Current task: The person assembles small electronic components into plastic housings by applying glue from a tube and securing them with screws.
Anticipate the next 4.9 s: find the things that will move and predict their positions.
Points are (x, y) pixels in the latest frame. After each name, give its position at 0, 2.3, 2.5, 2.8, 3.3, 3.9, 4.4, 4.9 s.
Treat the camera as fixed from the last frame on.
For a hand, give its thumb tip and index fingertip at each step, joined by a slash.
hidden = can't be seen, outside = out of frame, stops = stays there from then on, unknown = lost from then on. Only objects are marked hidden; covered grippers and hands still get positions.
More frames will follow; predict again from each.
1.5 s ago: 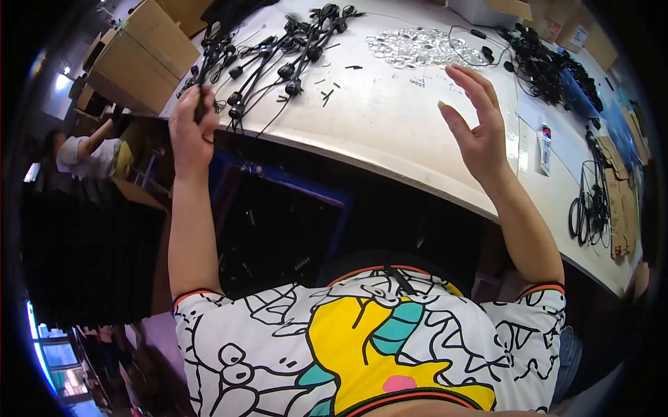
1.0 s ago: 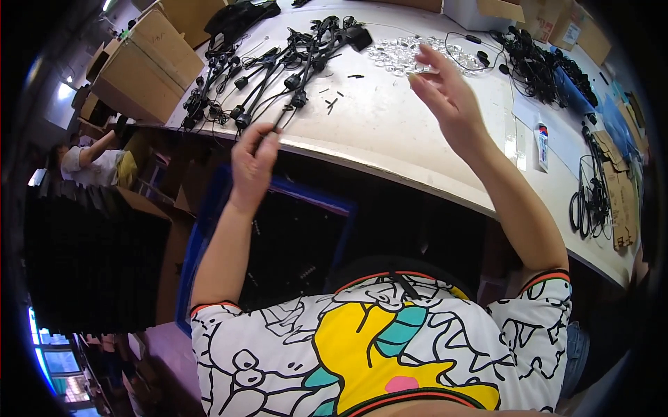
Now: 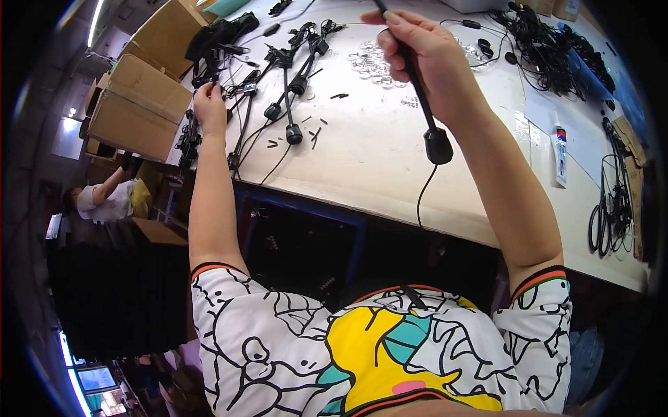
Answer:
black gooseneck clip lamp: (415, 78) (444, 134) (456, 131) (468, 141) (480, 175) (424, 209) (373, 193) (367, 179)
right hand: (386, 24)/(360, 25) (457, 115)/(441, 109) (483, 127)/(471, 125) (496, 102)/(489, 106) (508, 188)/(503, 176) (462, 231)/(452, 216) (471, 234)/(469, 233) (476, 236)/(474, 229)

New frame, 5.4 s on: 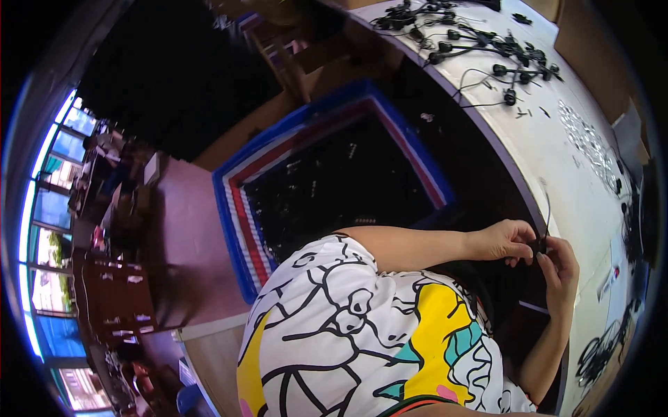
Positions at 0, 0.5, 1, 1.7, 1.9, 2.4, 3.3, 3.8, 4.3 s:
black gooseneck clip lamp: (539, 247) (521, 224) (529, 220) (509, 215) (507, 218) (517, 212) (526, 249) (521, 257) (529, 276)
left hand: (530, 255)/(536, 244) (512, 237)/(520, 232) (525, 229)/(529, 222) (524, 158)/(528, 162) (529, 172)/(529, 171) (519, 228)/(530, 214) (517, 214)/(516, 214) (514, 230)/(512, 228) (527, 231)/(526, 235)
right hand: (544, 259)/(548, 240) (528, 236)/(534, 227) (539, 224)/(541, 208) (493, 247)/(486, 253) (492, 250)/(485, 255) (525, 250)/(535, 237) (533, 235)/(525, 236) (527, 240)/(522, 246) (537, 247)/(527, 247)

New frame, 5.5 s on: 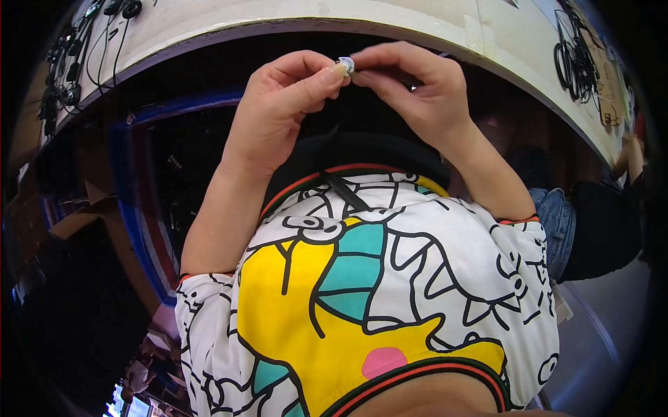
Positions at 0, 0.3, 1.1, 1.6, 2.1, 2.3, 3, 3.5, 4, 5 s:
black gooseneck clip lamp: (381, 85) (385, 97) (301, 76) (317, 47) (280, 41) (275, 44) (275, 31) (301, 20) (267, 51) (271, 47)
white glue tube: hidden hidden outside (469, 3) (365, 39) (357, 48) (351, 27) outside (447, 15) (401, 56)
left hand: (334, 71)/(342, 72) (377, 126)/(365, 65) (331, 79)/(329, 67) (377, 51)/(367, 43) (348, 38)/(344, 22) (347, 42)/(343, 27) (342, 25)/(337, 15) (313, 34)/(322, 8) (327, 44)/(298, 52) (312, 54)/(290, 39)
right hand: (367, 79)/(358, 61) (390, 23)/(366, 17) outside outside (348, 37)/(368, 30) (343, 38)/(364, 38) (339, 13)/(349, 26) outside outside/(447, 32) (315, 30)/(343, 73)

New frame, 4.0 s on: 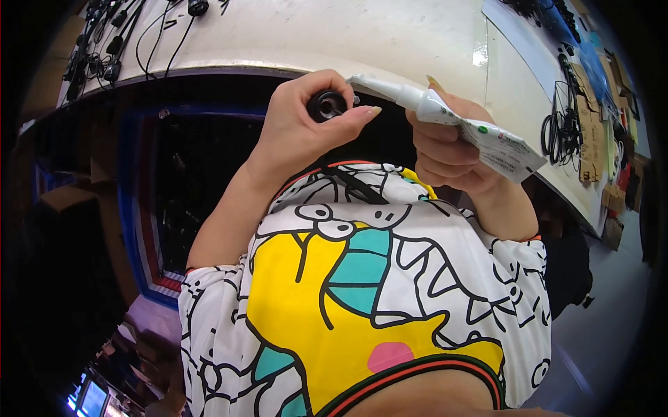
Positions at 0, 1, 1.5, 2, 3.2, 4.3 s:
black gooseneck clip lamp: (327, 106) (325, 98) (361, 82) (346, 71) (339, 83) (309, 54)
white glue tube: (459, 125) (425, 149) (492, 82) (514, 53) stops
left hand: (372, 114)/(350, 114) (354, 112)/(342, 97) (367, 106)/(379, 72) (364, 81)/(372, 54) (384, 108)/(387, 44) (305, 71)/(333, 46)
right hand: (438, 80)/(456, 131) (378, 117)/(382, 143) (482, 38)/(471, 57) (478, 78)/(456, 71) (339, 150)/(339, 149) outside

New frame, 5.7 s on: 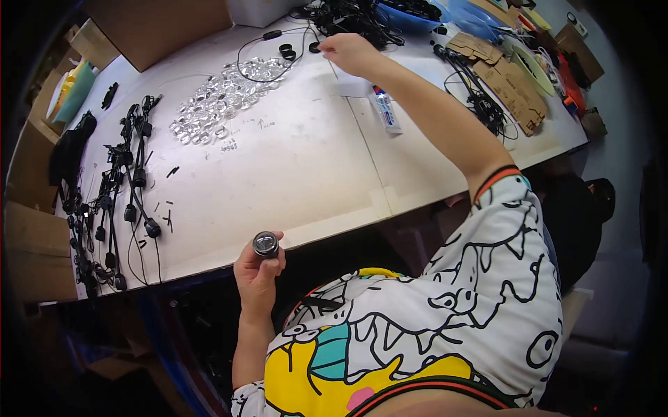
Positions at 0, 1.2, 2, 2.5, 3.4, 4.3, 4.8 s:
black gooseneck clip lamp: (266, 246) (282, 253) (290, 250) (247, 249) (203, 293) (521, 93) hidden
black ring cap: (315, 48) (280, 254) (287, 252) (247, 235) hidden hidden hidden
left hand: (274, 260)/(278, 237) (295, 260)/(295, 242) (303, 261)/(298, 242) (264, 255)/(255, 239) (148, 292)/(150, 259) (241, 217)/(244, 189) (177, 250)/(174, 234)
right hand: (326, 54)/(323, 50) (302, 250)/(275, 240) (299, 265)/(304, 235) (266, 257)/(264, 235) (333, 246)/(330, 244) (514, 60)/(510, 56) (472, 87)/(468, 75)

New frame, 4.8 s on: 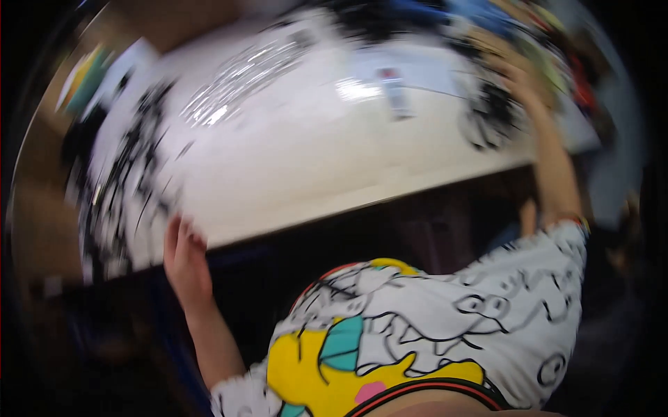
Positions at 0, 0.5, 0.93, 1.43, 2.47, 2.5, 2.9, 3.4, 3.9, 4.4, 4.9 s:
black gooseneck clip lamp: (148, 172) (148, 172) (149, 163) (103, 162) (256, 210) (255, 229) (269, 243) (253, 222) (243, 233) (314, 243) (311, 245)
left hand: (182, 232)/(180, 215) (139, 192)/(137, 191) (153, 170)/(148, 170) (101, 172)/(103, 175) (175, 282)/(192, 232) (159, 281)/(179, 221) (174, 276)/(182, 223) (193, 275)/(183, 224) (200, 266)/(191, 218) (335, 240)/(330, 219) (287, 245)/(285, 243)
right hand: (496, 77)/(492, 64) (436, 53)/(423, 43) (263, 197)/(251, 199) (267, 186)/(255, 190) (317, 242)/(329, 235) (320, 245)/(332, 240) (323, 242)/(334, 234) (327, 209)/(318, 199) (341, 222)/(332, 213) (305, 240)/(303, 234) (306, 249)/(303, 239)

